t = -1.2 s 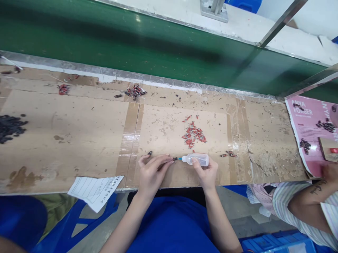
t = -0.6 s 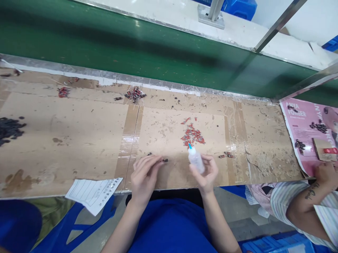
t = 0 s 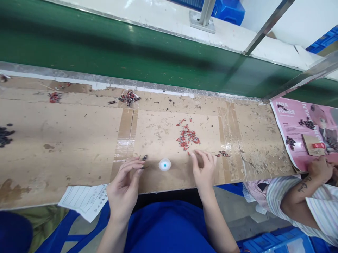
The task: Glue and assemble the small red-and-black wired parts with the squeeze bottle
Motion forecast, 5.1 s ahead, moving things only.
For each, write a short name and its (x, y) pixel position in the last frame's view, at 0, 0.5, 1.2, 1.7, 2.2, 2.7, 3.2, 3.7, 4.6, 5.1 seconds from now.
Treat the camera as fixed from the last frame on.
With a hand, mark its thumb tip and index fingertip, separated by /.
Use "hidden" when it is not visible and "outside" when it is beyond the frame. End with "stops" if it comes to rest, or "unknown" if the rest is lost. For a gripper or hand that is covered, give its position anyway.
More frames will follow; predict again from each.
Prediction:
glue squeeze bottle with blue tip: (165, 165) (165, 165) (165, 165) (165, 165) (165, 165) (165, 165) (165, 165) (165, 165) (201, 158) (191, 161)
small black wired part: (143, 168) (159, 172) (170, 179) (172, 183) (173, 182) (173, 185) (188, 181) hidden hidden (214, 158)
small black wired part: (145, 157) (145, 157) (145, 157) (145, 157) (145, 157) (145, 157) (145, 157) (145, 157) (169, 163) (170, 164)
tiny red piece: hidden (186, 150) (173, 177) (174, 180) (176, 183) (177, 185) (190, 180) hidden hidden hidden
left hand: (140, 168)/(142, 171) (156, 176)/(158, 172) (165, 182)/(169, 179) (166, 183)/(174, 183) (174, 185)/(176, 183) (174, 187)/(176, 185) (174, 199)/(178, 186) (148, 156)/(145, 156) (166, 164)/(169, 162) (166, 165)/(169, 163)
right hand: (194, 155)/(193, 153) (188, 153)/(185, 154) (178, 182)/(169, 178) (176, 180)/(175, 173) (176, 180)/(177, 176) (178, 186)/(179, 178) (192, 178)/(192, 172) (199, 162)/(204, 153) (204, 156)/(197, 152) (187, 159)/(189, 161)

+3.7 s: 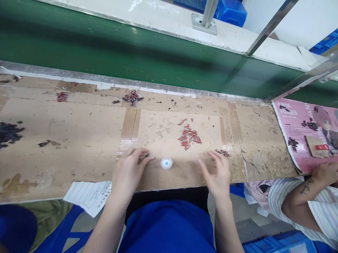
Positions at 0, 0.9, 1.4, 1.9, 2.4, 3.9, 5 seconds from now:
glue squeeze bottle with blue tip: (166, 163) (203, 157) (192, 159) (191, 159) (192, 159) (169, 143) (169, 144)
small black wired part: (147, 155) (170, 162) (171, 162) (171, 162) (172, 162) (172, 163) (167, 163)
left hand: (150, 155)/(147, 154) (167, 163)/(170, 161) (167, 164)/(170, 162) (167, 164)/(170, 162) (168, 164)/(170, 163) (168, 163)/(170, 161) (165, 165)/(168, 164)
right hand: (200, 161)/(205, 153) (205, 155)/(198, 152) (188, 158)/(190, 160) (188, 157)/(190, 161) (190, 158)/(191, 160) (166, 151)/(170, 137) (190, 141)/(189, 145)

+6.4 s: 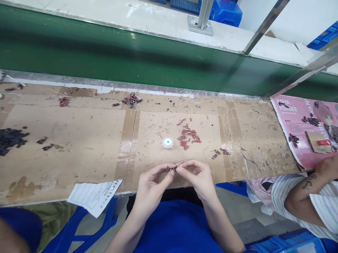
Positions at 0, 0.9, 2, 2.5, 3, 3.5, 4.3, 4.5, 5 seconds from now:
glue squeeze bottle with blue tip: (167, 143) (167, 143) (167, 143) (168, 145) (196, 151) (194, 154) (185, 159) stops
small black wired part: (173, 169) (176, 169) (217, 151) stops
small black wired part: (48, 148) (48, 148) hidden (150, 155) (157, 159) (164, 163) stops
small black wired part: (42, 141) (42, 141) hidden (153, 153) stops
right hand: (176, 170)/(180, 168) (177, 172)/(177, 166) (177, 154)/(179, 140) (167, 150)/(170, 143) (201, 150)/(194, 146) (190, 152)/(190, 152) (179, 158)/(180, 162) stops

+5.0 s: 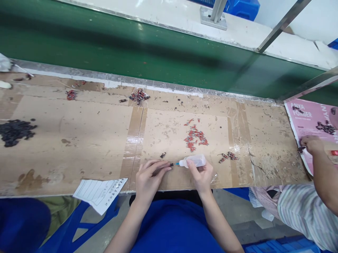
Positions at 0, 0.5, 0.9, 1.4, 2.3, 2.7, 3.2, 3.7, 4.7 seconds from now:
glue squeeze bottle with blue tip: (193, 162) (191, 162) (195, 162) (172, 155) (168, 153) stops
small black wired part: (171, 164) (171, 165) (171, 165) (169, 167) (165, 171) (175, 168) (177, 170) (176, 172) (185, 175)
tiny red piece: hidden hidden hidden hidden (196, 147) (181, 169) (178, 170) (178, 172) (187, 173)
left hand: (169, 165)/(168, 164) (170, 165)/(169, 164) (170, 165)/(169, 164) (165, 168)/(167, 167) (165, 175)/(163, 171) (173, 174)/(174, 169) (177, 176)/(175, 171) (179, 175)/(173, 168) (184, 177)/(175, 159)
right hand: (187, 160)/(186, 162) (185, 161)/(185, 164) (190, 160)/(189, 162) (166, 159)/(178, 153) (196, 148)/(194, 149) (184, 170)/(179, 168) (181, 170)/(176, 169) (180, 173)/(176, 170) (185, 176)/(182, 174)

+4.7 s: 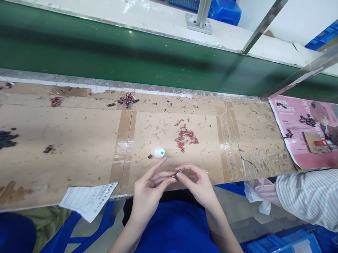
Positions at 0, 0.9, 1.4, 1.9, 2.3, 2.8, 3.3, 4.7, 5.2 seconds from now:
glue squeeze bottle with blue tip: (158, 153) (158, 153) (171, 157) (197, 157) (187, 157) stops
small black wired part: (176, 174) (221, 152) stops
small black wired part: (150, 156) (150, 158) (154, 158) (159, 158) (163, 158) stops
left hand: (175, 175)/(167, 159) (147, 160)/(146, 157) unknown
right hand: (176, 174)/(173, 173) (143, 173)/(157, 146) (156, 172)/(168, 154) (198, 157)/(192, 150) (182, 156)/(185, 155) (179, 156)/(182, 157) (180, 155)/(181, 157) (179, 155)/(181, 157) (183, 154)/(184, 156)

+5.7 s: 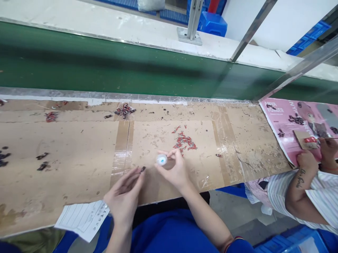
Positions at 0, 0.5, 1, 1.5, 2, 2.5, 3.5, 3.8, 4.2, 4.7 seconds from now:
glue squeeze bottle with blue tip: (162, 160) (159, 159) (159, 159) (159, 159) (159, 159) (159, 159) (159, 159) (159, 159) (167, 161) (200, 157)
small black wired part: (143, 169) (138, 179) (164, 176) (170, 177) (171, 177) (172, 180) (217, 154) stops
small black wired part: (43, 166) (43, 166) (43, 166) (43, 166) (43, 166) (43, 166) hidden hidden (146, 157) (170, 172)
small black wired part: (42, 156) (42, 156) (42, 156) (42, 156) (42, 156) (42, 156) (64, 155) (68, 155) (106, 159) (143, 163)
tiny red piece: hidden (193, 147) (182, 166) (172, 174) (172, 175) (174, 178) hidden hidden hidden hidden
left hand: (144, 172)/(138, 168) (139, 178)/(136, 175) (162, 180)/(163, 174) (166, 182)/(169, 178) (170, 180)/(171, 176) (174, 180)/(173, 181) unknown
right hand: (156, 165)/(167, 158) (195, 148)/(196, 148) (185, 167)/(181, 165) (174, 177)/(170, 176) (174, 177)/(170, 177) (174, 181)/(174, 176) (210, 152)/(211, 147) (168, 166)/(173, 150) (164, 165)/(169, 158) (205, 154)/(197, 153)

